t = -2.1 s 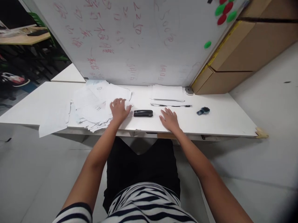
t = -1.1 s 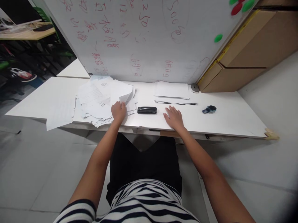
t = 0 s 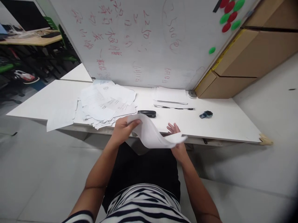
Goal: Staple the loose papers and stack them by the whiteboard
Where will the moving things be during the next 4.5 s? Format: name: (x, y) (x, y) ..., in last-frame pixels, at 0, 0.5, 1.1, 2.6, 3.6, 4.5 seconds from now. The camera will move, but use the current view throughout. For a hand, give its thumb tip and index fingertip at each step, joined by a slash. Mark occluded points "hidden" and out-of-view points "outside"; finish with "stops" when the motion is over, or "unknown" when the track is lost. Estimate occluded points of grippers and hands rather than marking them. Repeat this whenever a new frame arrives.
white paper sheets: (154, 134) (162, 126) (155, 116) (177, 129) (169, 131) (169, 132)
left hand: (139, 123)/(139, 124) (140, 119)/(140, 119) (146, 115)/(147, 113) (151, 117)/(150, 110) (150, 119)/(149, 115) (161, 110)/(156, 107)
right hand: (169, 138)/(174, 123) (176, 129)/(176, 126) (163, 120)/(163, 117) (189, 137)/(188, 135) (182, 136)/(180, 134) (183, 137)/(181, 135)

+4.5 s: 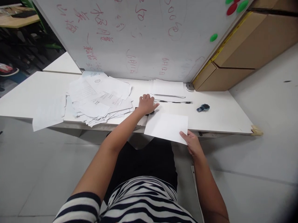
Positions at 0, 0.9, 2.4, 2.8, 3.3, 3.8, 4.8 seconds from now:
white paper sheets: (167, 127) (167, 126) (176, 132) (163, 135) (164, 134) (165, 133) (167, 133)
black stapler: (146, 110) (145, 110) (139, 113) stops
left hand: (158, 104)/(153, 101) (158, 105)/(154, 102) (145, 98)/(148, 95) (141, 136)/(145, 137) (143, 135)/(141, 136) (143, 134)/(141, 134) (141, 131)/(140, 131)
right hand: (181, 132)/(179, 129) (180, 132)/(179, 129) (195, 139)/(194, 135) (185, 138)/(184, 133) (185, 140)/(185, 137) stops

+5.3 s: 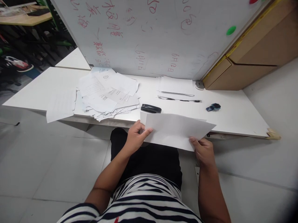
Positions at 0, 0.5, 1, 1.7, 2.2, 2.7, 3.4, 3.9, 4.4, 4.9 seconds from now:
white paper sheets: (174, 131) (176, 131) (172, 131) (163, 108) (170, 109) (177, 84) stops
left hand: (151, 129)/(144, 134) (146, 125)/(144, 119) (143, 123)/(143, 117) (150, 108)/(150, 105) (151, 111)/(151, 108) (152, 108)/(150, 103) (152, 110)/(150, 107) (150, 106)/(149, 107) (131, 93)/(125, 88) (125, 86)/(126, 91)
right hand: (190, 138)/(189, 136) (191, 138)/(189, 136) (189, 138)/(187, 135) (169, 114)/(170, 112) (175, 117)/(177, 114) (186, 87)/(188, 87) (165, 112)/(167, 101) (160, 117)/(159, 105) stops

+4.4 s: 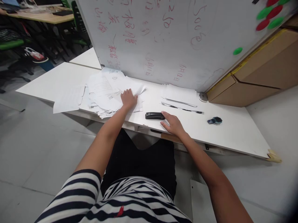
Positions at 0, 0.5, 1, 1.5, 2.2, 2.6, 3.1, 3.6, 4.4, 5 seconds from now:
white paper sheets: (133, 89) (134, 84) (126, 78) (99, 83) (109, 88) (111, 84) (108, 76) (100, 63) (176, 121) (178, 133)
left hand: (136, 96)/(131, 90) (132, 88)/(131, 93) (118, 86)/(119, 88) (90, 83)/(89, 84) (106, 84)/(99, 85) (102, 74)/(96, 79) (106, 82)/(96, 69) (103, 69)/(86, 53) (166, 117)/(164, 116) (171, 129)/(166, 107)
right hand: (162, 122)/(161, 112) (162, 122)/(161, 112) (162, 122)/(161, 112) (162, 122)/(161, 112) (162, 122)/(161, 111) (162, 122)/(161, 111) (163, 120)/(162, 111) (164, 120)/(163, 112) (190, 120)/(187, 120) (184, 128)/(181, 129)

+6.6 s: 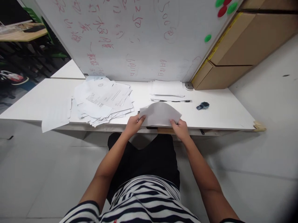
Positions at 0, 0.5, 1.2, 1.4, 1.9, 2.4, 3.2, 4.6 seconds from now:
black stapler: (139, 112) (147, 113) stops
white paper sheets: (160, 115) (175, 123) (175, 125) (173, 126) (171, 127) (171, 128) (170, 128) (179, 127)
left hand: (144, 117)/(144, 121) (150, 115)/(149, 109) (149, 115)/(147, 111) (150, 115)/(147, 111) (150, 116)/(147, 112) (151, 114)/(149, 112) (162, 109)/(163, 101) (150, 115)/(149, 111)
right hand: (170, 120)/(169, 119) (186, 128)/(187, 129) (186, 131)/(189, 133) (184, 131)/(186, 133) (182, 131)/(184, 133) (182, 131)/(183, 132) (182, 130)/(182, 129) (193, 131)/(193, 129)

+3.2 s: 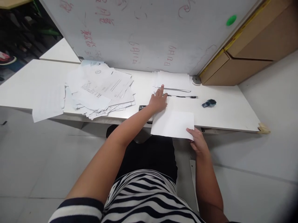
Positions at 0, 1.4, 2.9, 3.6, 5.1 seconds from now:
white paper sheets: (173, 125) (183, 124) (173, 80) stops
printed paper sheet: (117, 85) (117, 85) (117, 85) (117, 85) (112, 76)
left hand: (166, 103)/(167, 94) (152, 109)/(151, 104) (153, 109)/(149, 104) (152, 109)/(151, 103) (108, 90)/(110, 94)
right hand: (186, 128)/(185, 126) (199, 130)/(198, 127) (183, 81)/(187, 78) (165, 102)/(166, 94) (162, 106)/(160, 101)

